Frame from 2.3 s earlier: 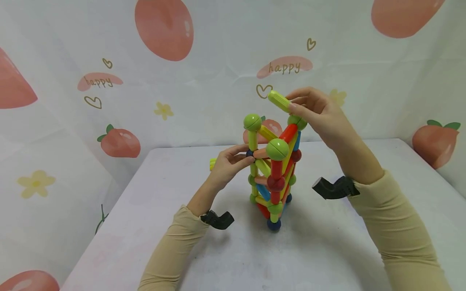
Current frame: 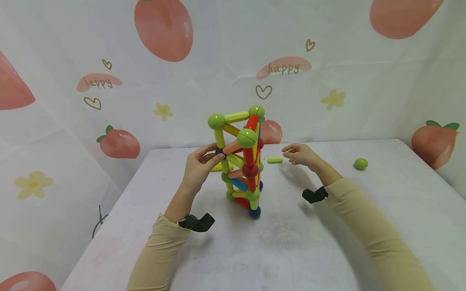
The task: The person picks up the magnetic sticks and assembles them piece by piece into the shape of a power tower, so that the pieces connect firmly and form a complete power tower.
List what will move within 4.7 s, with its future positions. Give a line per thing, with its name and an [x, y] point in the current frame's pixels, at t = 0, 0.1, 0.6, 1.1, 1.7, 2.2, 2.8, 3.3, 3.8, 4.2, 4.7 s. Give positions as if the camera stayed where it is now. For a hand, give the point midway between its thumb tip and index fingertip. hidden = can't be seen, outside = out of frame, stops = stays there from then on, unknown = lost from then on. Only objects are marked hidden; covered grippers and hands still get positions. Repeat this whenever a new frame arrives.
colorful magnetic stick tower: [241, 162] [241, 162] [237, 163] [237, 163] [249, 163] [273, 162] [283, 163] stops
short lime green magnetic stick: [237, 117] [236, 117] [232, 118] [232, 118] [241, 119] [264, 118] [272, 118] stops
short lime green magnetic stick: [275, 160] [275, 160] [275, 160] [276, 160] [290, 135] [306, 101] [290, 124] [286, 130] stops
left hand: [219, 151] [219, 151] [217, 155] [216, 156] [228, 160] [251, 161] [261, 165] [263, 164] [263, 165] [254, 159] [220, 160]
right hand: [282, 152] [282, 155] [279, 161] [281, 162] [292, 137] [309, 108] [300, 127] [296, 134] [301, 131] [312, 129] [313, 128]

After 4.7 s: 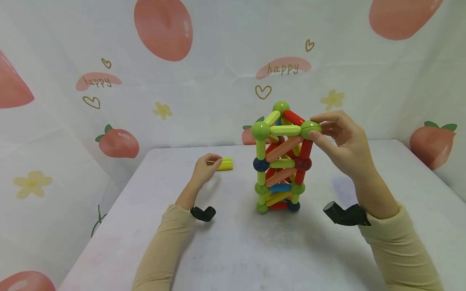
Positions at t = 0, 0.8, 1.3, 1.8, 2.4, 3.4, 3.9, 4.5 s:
long yellow magnetic stick: [223, 168] [221, 168] [222, 170] [233, 132] [257, 93] [274, 96] stops
left hand: [219, 159] [211, 169] [213, 173] [227, 143] [251, 115] [264, 117] [260, 119] [224, 130]

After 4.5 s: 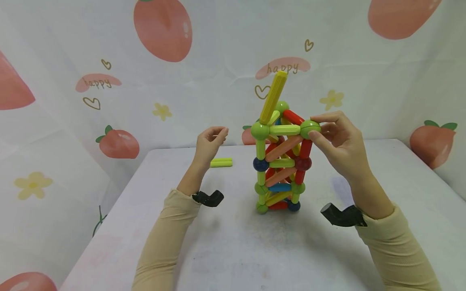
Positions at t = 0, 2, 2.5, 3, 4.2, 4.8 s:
long lime green magnetic stick: [221, 164] [224, 149] [237, 122] [252, 98] [267, 90] [279, 84]
left hand: [224, 131] [216, 148] [224, 119] [236, 96] [262, 94] [269, 98]

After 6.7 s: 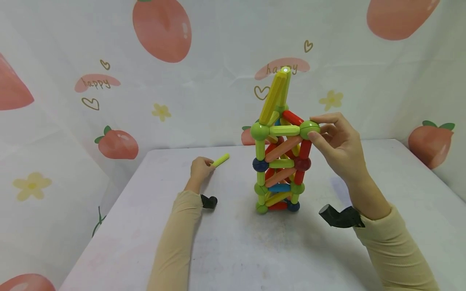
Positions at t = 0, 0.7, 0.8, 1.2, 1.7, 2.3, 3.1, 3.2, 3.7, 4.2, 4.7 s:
long lime green magnetic stick: [220, 161] [227, 128] [225, 117] [253, 111] [288, 117] [292, 113] [298, 96] stops
left hand: [211, 165] [211, 119] [208, 109] [230, 101] [271, 109] [275, 108] [262, 124] stops
right hand: [310, 127] [310, 127] [310, 127] [309, 127] [310, 127] [300, 125] [301, 116] [301, 116] [329, 113] [355, 146] [354, 160]

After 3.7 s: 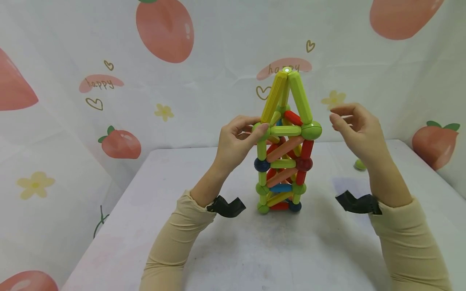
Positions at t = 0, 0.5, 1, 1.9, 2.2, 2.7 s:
green magnetic ball: [360, 165] [360, 165] [358, 164] [334, 121] [330, 104] [316, 61]
right hand: [331, 113] [357, 147] [357, 161] [333, 116] [329, 100] [318, 58]

